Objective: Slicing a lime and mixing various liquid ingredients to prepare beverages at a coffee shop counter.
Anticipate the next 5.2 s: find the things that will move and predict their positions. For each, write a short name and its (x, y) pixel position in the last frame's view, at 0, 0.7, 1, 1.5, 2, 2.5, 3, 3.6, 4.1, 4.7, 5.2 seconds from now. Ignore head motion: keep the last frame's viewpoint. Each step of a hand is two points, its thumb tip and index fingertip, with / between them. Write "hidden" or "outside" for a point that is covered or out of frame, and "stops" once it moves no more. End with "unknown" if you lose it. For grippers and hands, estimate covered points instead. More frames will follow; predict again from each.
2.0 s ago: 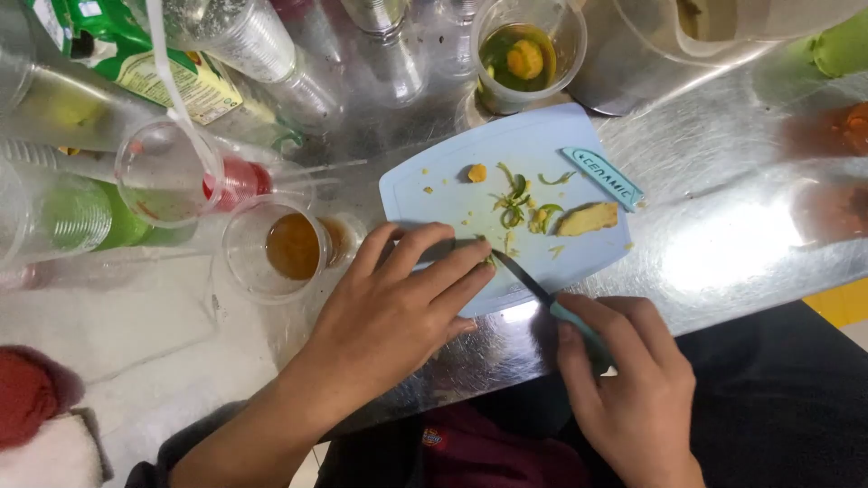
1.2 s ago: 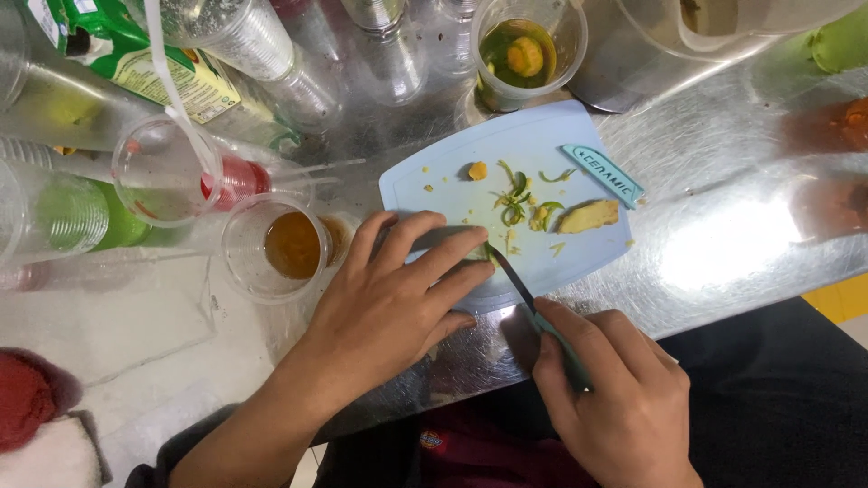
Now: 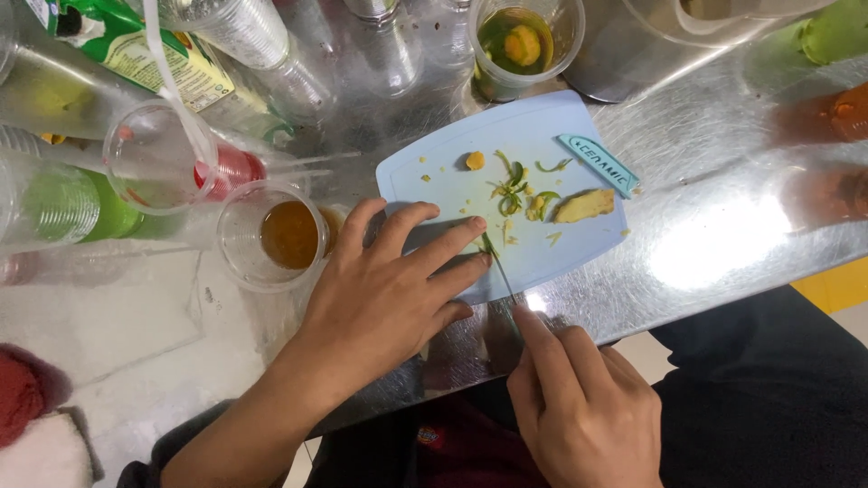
small knife with teal handle: (515, 301) (544, 327) (524, 304) (516, 293) (519, 293) (546, 298) (521, 293) (532, 290) (522, 285) (542, 283) (532, 280)
right hand: (534, 339)/(516, 307) (558, 351)/(553, 325) (534, 326)/(529, 297) (522, 311)/(515, 290) (526, 321)/(524, 293) (553, 319)/(555, 290) (528, 315)/(524, 286) (538, 310)/(537, 283) (525, 302)/(525, 280) (545, 306)/(547, 273) (539, 306)/(536, 278)

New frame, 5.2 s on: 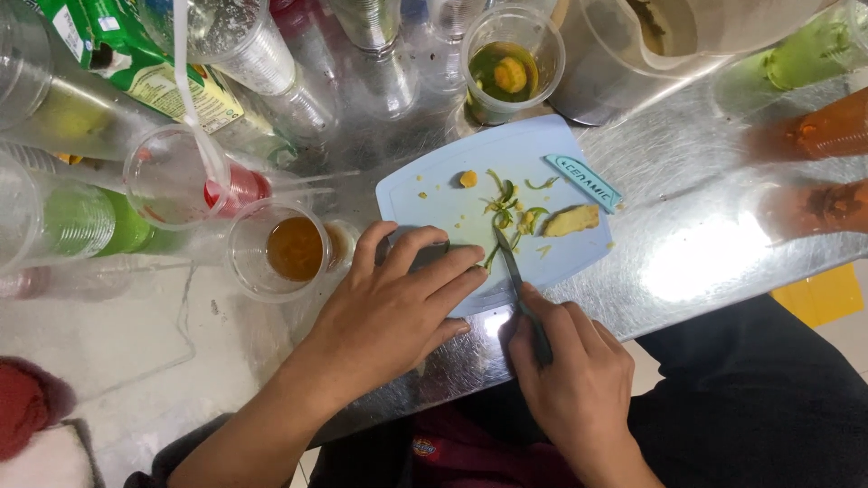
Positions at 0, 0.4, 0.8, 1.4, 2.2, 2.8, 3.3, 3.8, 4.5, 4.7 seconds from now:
right hand: (527, 317)/(523, 290) (533, 316)/(530, 289) (529, 327)/(523, 304) (519, 326)/(522, 296) (523, 335)/(522, 302) (523, 334)/(517, 303) (516, 334)/(512, 308) (521, 335)/(520, 307) (523, 336)/(519, 307) (528, 339)/(525, 309)

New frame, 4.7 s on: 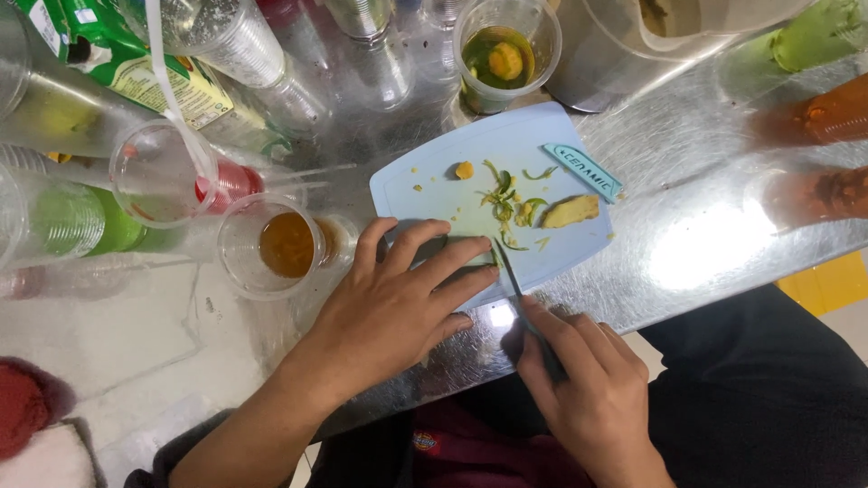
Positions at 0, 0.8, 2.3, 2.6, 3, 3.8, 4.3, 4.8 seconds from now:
small knife with teal handle: (522, 301) (523, 309) (517, 317) (525, 338) (520, 320) (529, 308) (513, 300) (513, 301)
right hand: (527, 332)/(523, 302) (536, 341)/(526, 315) (526, 360)/(520, 323) (537, 369)/(528, 331) (536, 348)/(526, 315) (538, 337)/(536, 307) (521, 333)/(517, 304) (519, 331)/(519, 304)

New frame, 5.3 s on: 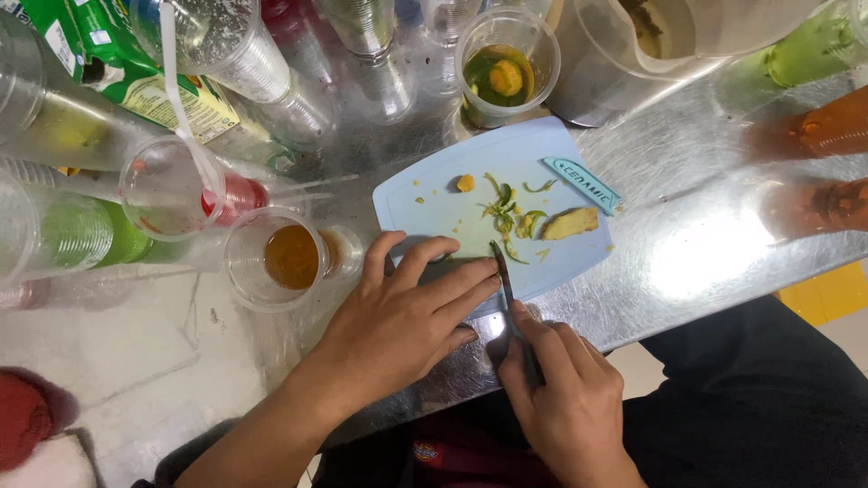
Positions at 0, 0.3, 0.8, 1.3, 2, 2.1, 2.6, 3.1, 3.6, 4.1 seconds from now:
small knife with teal handle: (511, 308) (509, 304) (515, 299) (524, 310) (548, 312) (558, 305) (566, 308) (566, 304) (566, 270) (571, 281)
left hand: (466, 329)/(494, 278) (466, 328)/(491, 282) (470, 328)/(493, 278) (474, 330)/(496, 272) (473, 334)/(494, 273) (474, 335)/(495, 275) (475, 307)/(468, 264) (476, 310)/(480, 261) (486, 304)/(492, 256) (481, 284)/(482, 251)
right hand: (518, 340)/(514, 311) (511, 342)/(512, 310) (520, 336)/(520, 302) (529, 352)/(529, 311) (562, 345)/(558, 318) (568, 335)/(566, 308) (591, 336)/(575, 297) (598, 333)/(576, 303) (593, 290)/(571, 267) (604, 305)/(583, 284)

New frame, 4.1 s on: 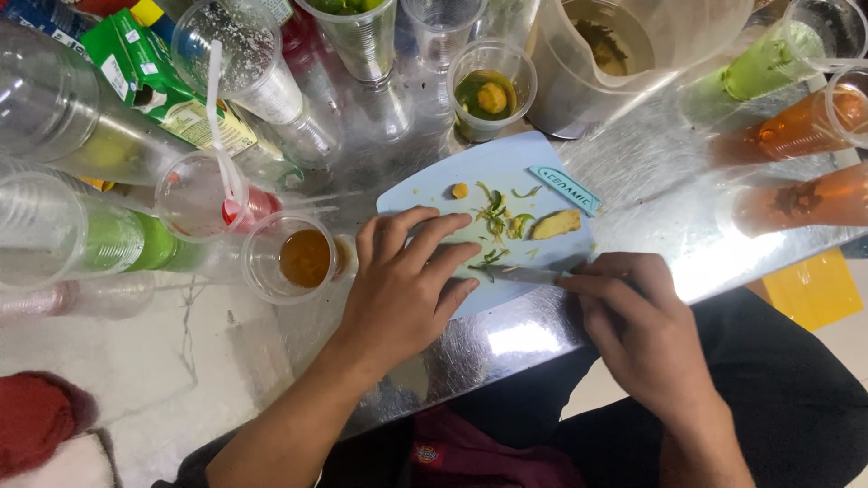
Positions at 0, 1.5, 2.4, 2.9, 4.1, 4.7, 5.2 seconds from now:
small knife with teal handle: (556, 277) (550, 282) (547, 286) (550, 300) (521, 328) stops
green lime peel piece: (490, 259) (486, 263) (486, 271) (490, 279) hidden hidden hidden
left hand: (475, 281)/(474, 250) (473, 272)/(478, 255) (478, 282)/(481, 268) (478, 277)/(474, 276) (279, 271)/(265, 284) (286, 272)/(285, 254) (268, 250)/(280, 221)
right hand: (587, 297)/(567, 278) (572, 301)/(557, 286) (562, 305)/(549, 290) (565, 314)/(552, 296) (555, 323)/(539, 309) (552, 320)/(543, 302) (557, 320)/(547, 303)

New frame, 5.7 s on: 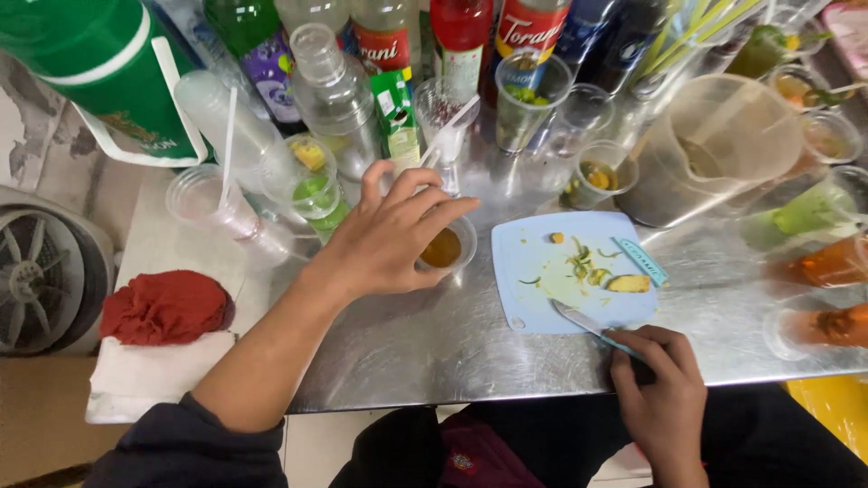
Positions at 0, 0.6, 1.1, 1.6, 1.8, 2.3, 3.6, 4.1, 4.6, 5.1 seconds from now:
small knife with teal handle: (604, 335) (609, 335) (605, 333) (614, 333) (608, 324) (621, 334) stops
clear plastic cup of amber liquid: (442, 244) (495, 223) (537, 231) (534, 260) (531, 250) (525, 265) (689, 305) (712, 314) (705, 306) (733, 294)
translucent plastic pitcher with tea leaves: (707, 148) (707, 148) (707, 148) (707, 148) (707, 148) (707, 148) outside outside outside outside
left hand: (445, 273)/(470, 202) (528, 270)/(552, 33) (590, 284)/outside (544, 301)/(569, 202) (555, 280)/(545, 180) (549, 302)/(526, 208) (724, 367)/(678, 197) (746, 376)/(704, 201) (736, 367)/(695, 195) (741, 347)/(738, 158)
right hand: (620, 351)/(614, 334) (625, 352)/(618, 330) (619, 351)/(615, 330) (626, 351)/(616, 336) (622, 337)/(618, 321) (703, 216)/(830, 160) (774, 265)/outside (801, 267)/outside (804, 270)/outside (840, 248)/outside

